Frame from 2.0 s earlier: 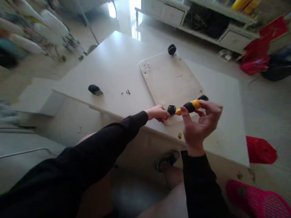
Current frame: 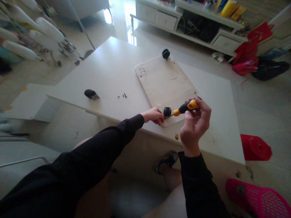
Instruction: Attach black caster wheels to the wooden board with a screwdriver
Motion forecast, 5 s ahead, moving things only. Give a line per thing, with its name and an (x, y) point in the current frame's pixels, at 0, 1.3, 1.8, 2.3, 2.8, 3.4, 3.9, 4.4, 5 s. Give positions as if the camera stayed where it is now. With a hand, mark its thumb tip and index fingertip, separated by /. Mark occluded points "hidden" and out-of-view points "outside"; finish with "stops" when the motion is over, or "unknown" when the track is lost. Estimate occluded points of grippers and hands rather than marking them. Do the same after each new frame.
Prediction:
yellow and black screwdriver: (183, 109) (182, 110) (183, 111) (183, 110) (184, 111) (182, 110) (186, 110) (194, 111) (192, 111)
right hand: (185, 112)/(195, 98) (179, 112)/(193, 102) (187, 114)/(196, 99) (179, 113)/(195, 100) (187, 114)/(197, 98) (180, 112)/(195, 99) (189, 114)/(203, 101) (199, 115)/(216, 103) (197, 115)/(213, 102)

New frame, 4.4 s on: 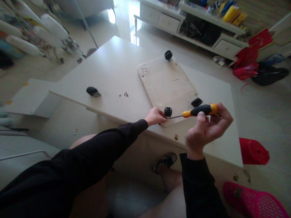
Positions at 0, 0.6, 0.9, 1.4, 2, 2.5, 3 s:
yellow and black screwdriver: (195, 112) (193, 112) (193, 112) (191, 112) (192, 111) (193, 112) (211, 110)
small dark screw: (166, 118) (167, 119) (167, 120) (166, 119) (124, 93) stops
left hand: (166, 121)/(166, 120) (166, 120)/(166, 121) (167, 120)/(166, 121) (165, 119)/(164, 121) (126, 93)/(123, 93) (130, 92)/(130, 91) (161, 118)/(165, 109)
right hand: (199, 116)/(217, 104) (197, 116)/(214, 104) (197, 115)/(213, 104) (196, 114)/(210, 103) (196, 113)/(210, 102) (197, 113)/(212, 103) (219, 118)/(244, 109)

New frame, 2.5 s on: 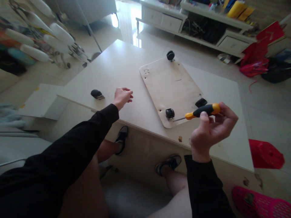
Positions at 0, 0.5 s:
yellow and black screwdriver: (197, 113) (217, 111)
left hand: (132, 94)/(133, 93) (164, 119)/(168, 110)
right hand: (202, 115)/(218, 103) (226, 119)/(254, 109)

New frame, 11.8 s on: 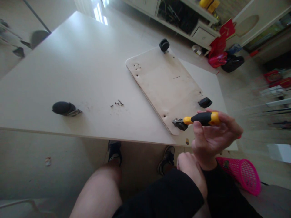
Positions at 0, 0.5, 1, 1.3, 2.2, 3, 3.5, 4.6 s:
yellow and black screwdriver: (197, 119) (200, 118) (200, 118) (199, 112) (201, 113) (201, 113) stops
right hand: (191, 124)/(220, 114) (203, 124)/(228, 111) (191, 123)/(220, 113) (197, 117)/(215, 102) (195, 115)/(213, 101) (195, 111)/(213, 101) (201, 114)/(216, 101) (196, 113)/(224, 103)

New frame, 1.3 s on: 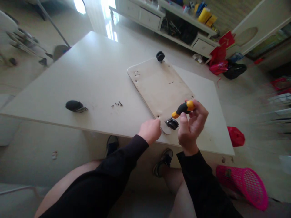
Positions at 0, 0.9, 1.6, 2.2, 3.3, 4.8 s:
left hand: (158, 129)/(159, 129) (161, 125)/(166, 124) (162, 125)/(168, 125) unknown
right hand: (180, 115)/(192, 102) (178, 113)/(190, 101) (178, 110)/(191, 101) (182, 112)/(193, 101) (179, 112)/(199, 103) (181, 112)/(201, 103)

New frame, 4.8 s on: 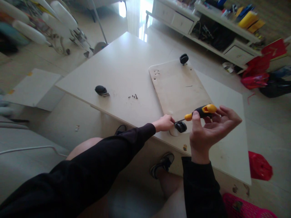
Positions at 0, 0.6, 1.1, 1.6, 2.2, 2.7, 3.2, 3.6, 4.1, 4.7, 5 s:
yellow and black screwdriver: (196, 114) (195, 113) (201, 114) (209, 115) (219, 116) (226, 120) (228, 121) (229, 122) (233, 128) (231, 133) (217, 133)
small dark screw: (175, 123) (174, 123) (174, 122) (174, 122) (160, 111) (130, 97) (132, 96) (132, 98) stops
left hand: (174, 127)/(176, 128) (173, 127)/(176, 128) (171, 126)/(175, 123) (172, 123)/(174, 124) (159, 112)/(159, 113) (130, 97)/(130, 97) (130, 97)/(133, 97) (139, 99)/(140, 99) (168, 125)/(164, 121) (174, 125)/(165, 112) (174, 124)/(166, 112)
right hand: (193, 114)/(217, 108) (193, 116)/(212, 107) (201, 118)/(222, 111) (212, 118)/(234, 114) (226, 120)/(251, 119) (234, 123)/(259, 122) (236, 124)/(260, 124) (237, 123)/(261, 123) (238, 125)/(263, 124) (237, 130)/(257, 129) (228, 129)/(237, 127)

